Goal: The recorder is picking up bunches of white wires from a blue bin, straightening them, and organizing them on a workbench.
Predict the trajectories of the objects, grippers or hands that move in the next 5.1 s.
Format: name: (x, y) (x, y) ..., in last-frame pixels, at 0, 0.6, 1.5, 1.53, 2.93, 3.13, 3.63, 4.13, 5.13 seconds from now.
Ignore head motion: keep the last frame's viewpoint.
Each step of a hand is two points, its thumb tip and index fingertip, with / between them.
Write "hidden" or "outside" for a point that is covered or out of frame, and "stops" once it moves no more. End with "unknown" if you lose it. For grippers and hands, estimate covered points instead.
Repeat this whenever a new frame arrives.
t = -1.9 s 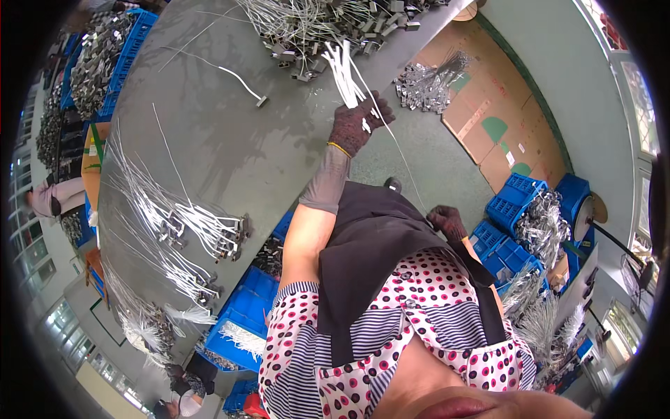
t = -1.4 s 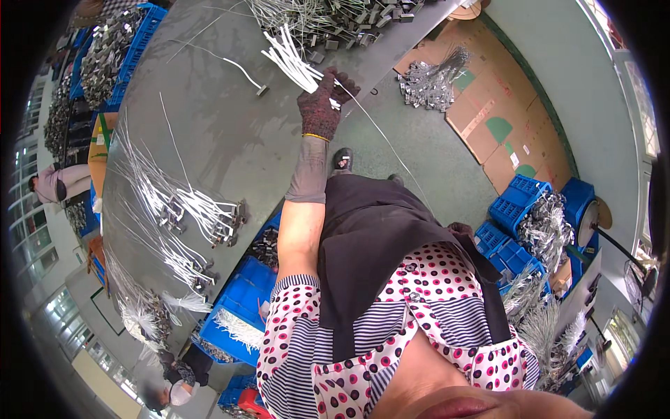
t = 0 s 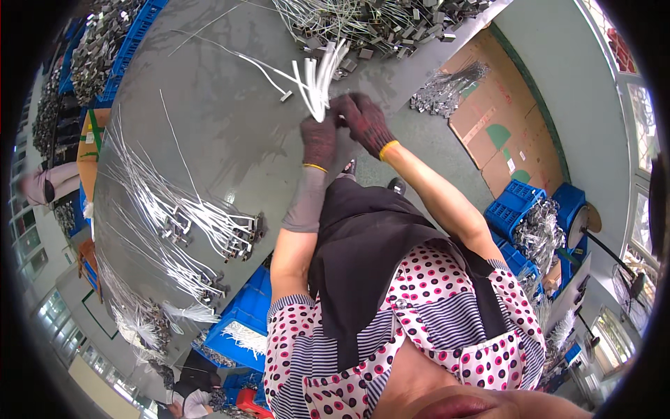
bunch of white sleeve tubes: (317, 86) (284, 85) (326, 72) (321, 73) (342, 112) (313, 105) (321, 94) (249, 107) (301, 90)
white wire with metal block end: (281, 73) (235, 85) stops
white wire with metal block end: hidden hidden (401, 140) (400, 140) (360, 121) (299, 65) (261, 66) (259, 48) (259, 48)
left hand: (331, 106)/(332, 109) (290, 104)/(287, 116) (361, 81)/(365, 77) (356, 78)/(360, 75) (373, 131)/(378, 129) (354, 120)/(354, 114) (347, 109)/(349, 108) (279, 106)/(285, 102) (337, 90)/(347, 88)
right hand: (343, 100)/(351, 104) (335, 63)/(350, 59) (448, 224)/(445, 226) (450, 226)/(447, 228) (414, 177)/(417, 181) (387, 164)/(394, 173) (346, 85)/(341, 107) (339, 65)/(351, 59) (448, 238)/(446, 237)

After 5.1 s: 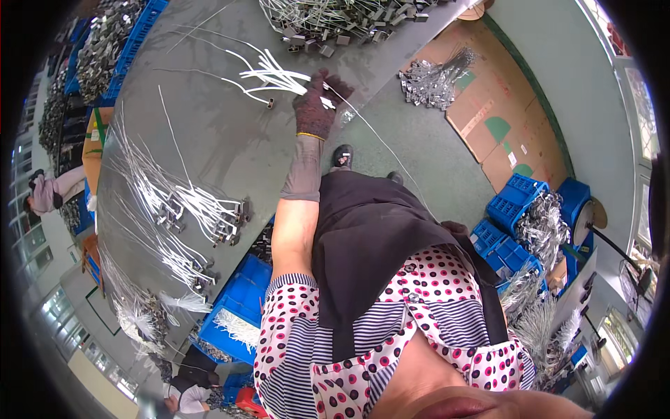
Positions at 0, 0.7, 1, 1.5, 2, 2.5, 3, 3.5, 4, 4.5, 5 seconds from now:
bunch of white sleeve tubes: (281, 78) (253, 98) (277, 87) (263, 68) (242, 84) (268, 89) (320, 74) (270, 82) (304, 89) (297, 65) (257, 86)
white wire with metal block end: (379, 137) (358, 132) (302, 89) hidden hidden hidden hidden hidden hidden hidden hidden
white wire with metal block end: hidden hidden hidden hidden hidden (291, 15) (354, 96) (383, 139) (336, 101) (262, 70) (236, 80)
left hand: (315, 75)/(326, 74) (276, 88)/(281, 80) (315, 94)/(320, 94) (298, 79)/(299, 74) (270, 84)/(269, 83) (296, 98)/(300, 93) (349, 85)/(356, 83) (304, 73)/(312, 71) (337, 97)/(342, 94) (315, 76)/(324, 83) (282, 84)/(297, 85)
right hand: (442, 227)/(440, 226) (434, 201)/(432, 201) (385, 135)/(383, 130) (308, 41)/(327, 30) (333, 36)/(335, 33) (317, 29)/(323, 27) (405, 153)/(403, 154) (456, 220)/(455, 223) (419, 155)/(418, 159) (306, 47)/(324, 47) (327, 30)/(331, 27)

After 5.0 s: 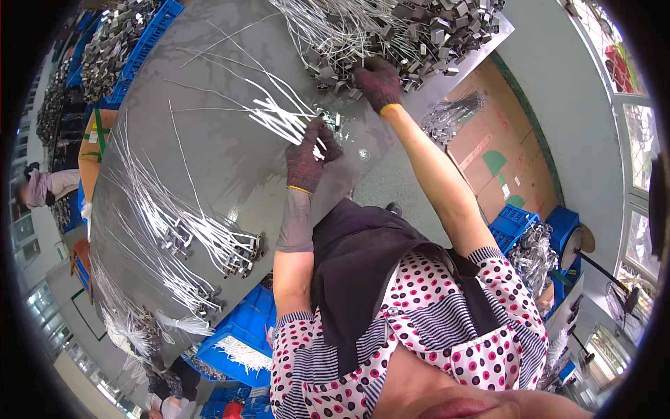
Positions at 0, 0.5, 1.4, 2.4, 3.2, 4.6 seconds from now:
bunch of white sleeve tubes: (283, 122) (367, 117) (337, 127) (270, 110) (362, 104) (260, 116)
white wire with metal block end: hidden (393, 143) (364, 135) hidden hidden hidden
white wire with metal block end: hidden hidden hidden hidden (389, 137) (309, 128)
left hand: (311, 124)/(323, 125) (394, 135)/(402, 128) (367, 135)/(372, 130) (296, 122)/(297, 123) (384, 118)/(393, 114) (292, 109)/(297, 104)
right hand: (358, 70)/(361, 65) (430, 227)/(427, 233) (432, 209)/(432, 213) (348, 60)/(351, 55) (426, 229)/(425, 224) (383, 181)/(375, 182)

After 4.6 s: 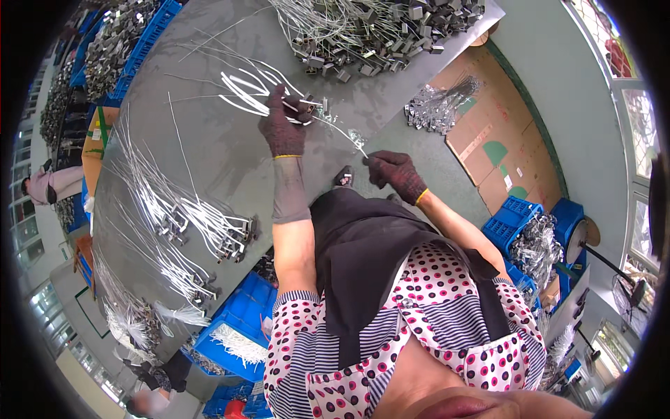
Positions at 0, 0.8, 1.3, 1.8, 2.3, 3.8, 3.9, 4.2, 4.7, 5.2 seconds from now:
bunch of white sleeve tubes: (249, 100) (253, 102) (270, 110) (315, 119) (321, 121) (272, 119) (273, 119) (302, 115) (302, 100) (321, 115)
white wire with metal block end: (297, 110) (265, 79) stops
white wire with metal block end: hidden hidden hidden (339, 53) (344, 65) (385, 166) (383, 167) (335, 124) (238, 80) (247, 74)
left hand: (279, 92)/(285, 88) (279, 107)/(286, 111) (302, 115)/(312, 119) (350, 133)/(356, 129) (355, 130)/(360, 128) (304, 109)/(315, 105) (309, 110)/(319, 109) (338, 123)/(344, 121) (330, 127)/(331, 122) (328, 150)/(330, 150)
right hand: (372, 160)/(366, 162) (334, 72)/(339, 58) (354, 77)/(356, 71) (371, 78)/(372, 72) (381, 93)/(382, 85) (458, 235)/(458, 240) (457, 233)/(458, 237) (412, 179)/(413, 175) (312, 95)/(319, 93) (318, 131)/(324, 128)

